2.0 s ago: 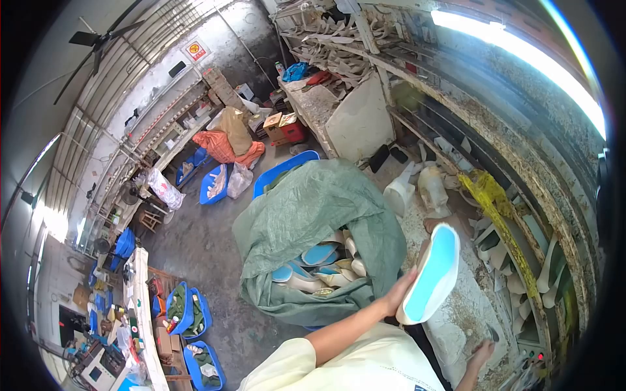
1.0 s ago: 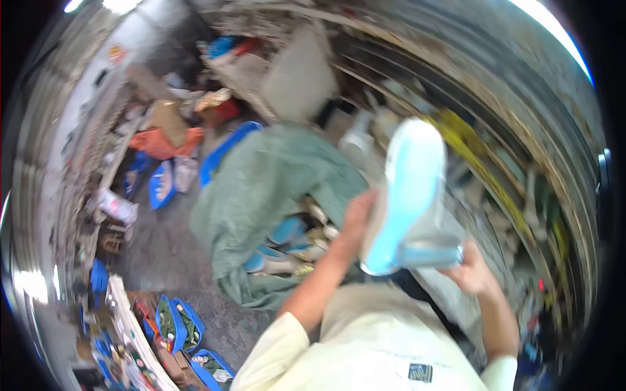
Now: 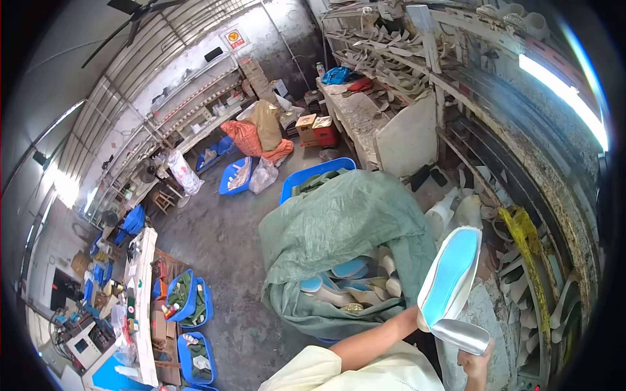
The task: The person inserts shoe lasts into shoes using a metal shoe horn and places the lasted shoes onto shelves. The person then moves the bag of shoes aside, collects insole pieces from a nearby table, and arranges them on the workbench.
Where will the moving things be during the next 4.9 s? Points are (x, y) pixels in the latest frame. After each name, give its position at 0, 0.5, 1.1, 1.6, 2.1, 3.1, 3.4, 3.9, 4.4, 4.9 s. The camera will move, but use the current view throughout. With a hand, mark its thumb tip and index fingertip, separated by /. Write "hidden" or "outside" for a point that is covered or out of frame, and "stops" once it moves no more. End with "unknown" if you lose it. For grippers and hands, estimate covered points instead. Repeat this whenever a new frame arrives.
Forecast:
white flat shoe with gold toe: (450, 279) (446, 301) (483, 272) (537, 323) (543, 320) (529, 349) (536, 346) (537, 344) (526, 342) (538, 336)
green shoe last: hidden hidden hidden (548, 308) (558, 300) (540, 342) (546, 339) stops
metal shoe horn: (462, 336) (496, 345) (491, 375) outside stops
left hand: (450, 302)/(456, 314) (429, 290)/(434, 297) (453, 263)/(464, 258) (505, 283)/(514, 305) (497, 332)/(507, 314) (485, 378)/(502, 361) (491, 374)/(506, 356) (493, 374)/(509, 358) (513, 319)/(514, 300) (517, 314)/(522, 294)
right hand: (457, 357)/(471, 338) (485, 352)/(490, 353) (492, 363)/(494, 365) (533, 333)/(521, 313) (531, 332)/(529, 318) (486, 363)/(484, 358) (501, 359)/(489, 358) (490, 360)/(493, 350) (523, 361)/(528, 353) (509, 371)/(503, 361)

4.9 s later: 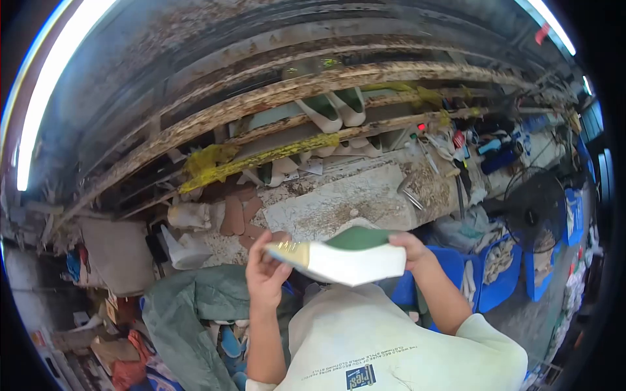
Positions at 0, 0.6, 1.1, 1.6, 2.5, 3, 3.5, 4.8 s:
white flat shoe with gold toe: (340, 261) (383, 91) hidden hidden hidden hidden (374, 101) (374, 101)
green shoe last: (358, 239) (366, 80) hidden hidden hidden hidden (373, 92) (373, 92)
white flat shoe with gold toe: hidden hidden (223, 338) (211, 334) (357, 290) (421, 275) (350, 216) (353, 261)
green shoe last: hidden hidden hidden hidden (414, 302) (426, 299) (436, 261) (335, 282)
left hand: (290, 265)/(270, 235) (232, 356)/(230, 354) (229, 350)/(225, 346) (182, 344)/(176, 339) (354, 252)/(347, 253) (424, 264)/(419, 263) (331, 198)/(356, 189) (336, 261)/(327, 246)
right hand: (389, 236)/(370, 239) (386, 96)/(401, 92) (410, 241)/(410, 239) (420, 304)/(419, 306) (398, 308)/(400, 304) (420, 300)/(424, 294) (452, 292)/(445, 276) (400, 193)/(401, 186)

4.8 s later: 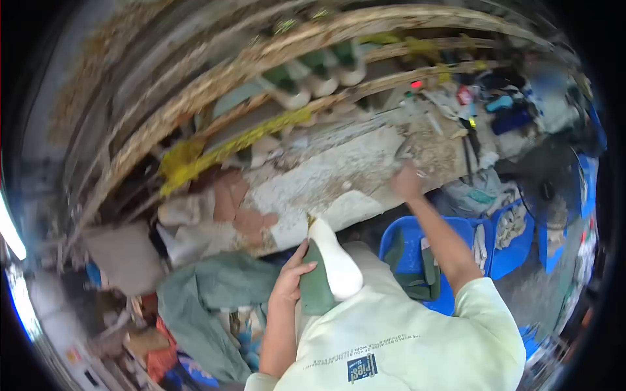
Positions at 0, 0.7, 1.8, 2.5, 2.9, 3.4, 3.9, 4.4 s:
metal shoe horn: (403, 156) (339, 250) (336, 246) (386, 157) (403, 154) stops
white flat shoe with gold toe: (335, 258) (282, 224) (315, 198) (318, 213) (291, 220) (315, 263) (321, 328) (331, 322)
green shoe last: (315, 282) (293, 255) (327, 211) (317, 224) (315, 225) (310, 226) (320, 312) (334, 306)
left hand: (314, 261)/(308, 240) (295, 248)/(263, 220) (325, 197)/(295, 192) (323, 212)/(299, 194) (291, 249)/(281, 218) (293, 283)/(292, 257) (328, 358)/(329, 283) (347, 324)/(341, 292)
right hand: (394, 171)/(396, 161) (331, 274)/(331, 265) (330, 240)/(340, 238) (382, 178)/(378, 165) (302, 228)/(305, 213) (332, 257)/(312, 229) (316, 341)/(307, 295) (324, 320)/(326, 306)

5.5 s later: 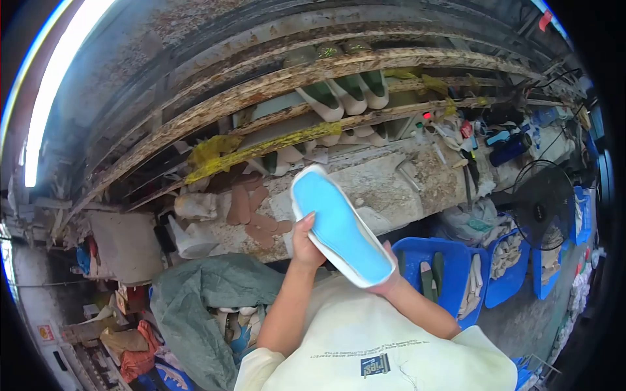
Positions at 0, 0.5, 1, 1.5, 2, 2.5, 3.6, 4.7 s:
white flat shoe with gold toe: (341, 227) (387, 146) hidden hidden hidden hidden hidden hidden
white flat shoe with gold toe: hidden hidden hidden (224, 343) (209, 368) (204, 360) (302, 242) (389, 259)
white flat shoe with gold toe: hidden hidden hidden (228, 330) (220, 356) (223, 316) hidden hidden
left hand: (308, 216)/(327, 201) (278, 302)/(278, 297) (233, 340)/(232, 340) (215, 349)/(211, 350) (189, 359)/(187, 358) (184, 368)/(182, 366) (285, 238)/(296, 226) (389, 241)/(388, 238)
right hand: (381, 240)/(353, 238) (393, 143)/(398, 143) (395, 151)/(396, 146) (319, 257)/(319, 255) (230, 329)/(224, 320) (232, 339)/(225, 323) (317, 291)/(317, 265) (418, 298)/(414, 303)

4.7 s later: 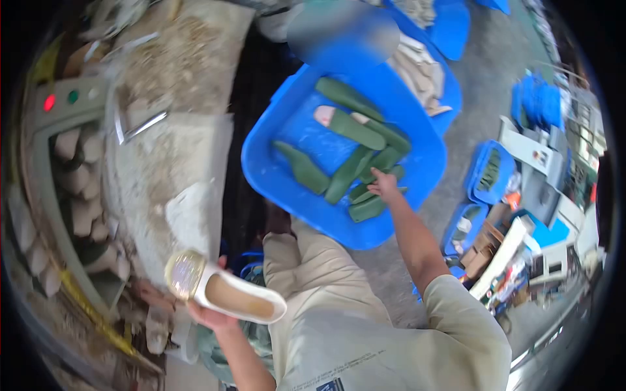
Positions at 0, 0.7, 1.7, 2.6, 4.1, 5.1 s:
metal shoe horn: (142, 125) (142, 125) (142, 125) (175, 320) (210, 284) (163, 149)
white flat shoe with gold toe: (225, 289) (190, 280) (186, 316) (156, 283) (170, 262) (171, 330)
green shoe last: (379, 186) (246, 375) (198, 336) (181, 307) (167, 274) (179, 352)
left hand: (186, 298)/(198, 259) (136, 350)/(138, 316) (170, 356)/(162, 330) (158, 349)/(136, 330) (167, 273)/(147, 284) outside/(157, 390)
right hand: (374, 169)/(377, 173) outside/(292, 358) (157, 376)/(147, 361) (161, 367)/(157, 355) (196, 323)/(199, 318) outside/(139, 383)

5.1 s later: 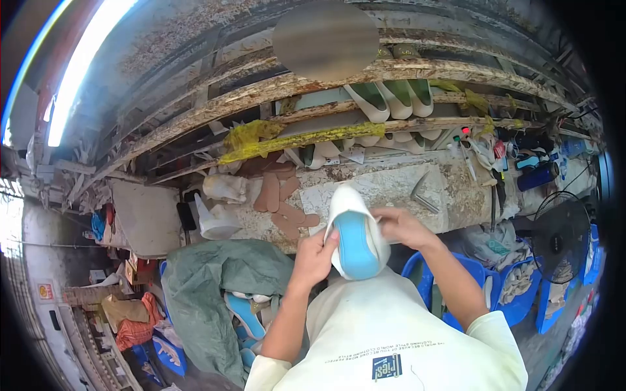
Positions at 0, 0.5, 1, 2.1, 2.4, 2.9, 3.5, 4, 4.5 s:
white flat shoe with gold toe: (354, 235) (368, 290) (371, 291) (343, 134) (335, 104) stops
green shoe last: (364, 251) (368, 274) (368, 265) (340, 119) (332, 90) stops
white flat shoe with gold toe: (245, 315) (245, 315) (245, 315) (258, 324) (335, 304) (365, 307) (362, 297) (378, 245) (346, 194)
green shoe last: hidden hidden hidden hidden (404, 326) (404, 326) (412, 327) (440, 299) (371, 248)
left hand: (339, 236)/(339, 233) (375, 319)/(359, 239) (358, 282)/(346, 253) (254, 323)/(255, 307) (348, 294)/(354, 284) (382, 310)/(377, 299) (385, 301)/(373, 291) (388, 222)/(401, 223) (340, 199)/(371, 196)
right hand: (378, 227)/(367, 216) (365, 302)/(360, 264) (349, 282)/(350, 276) (339, 158)/(352, 141) (403, 286)/(404, 284) (436, 308)/(435, 312) (417, 311)/(412, 316) (451, 327)/(449, 300) (374, 285)/(392, 258)

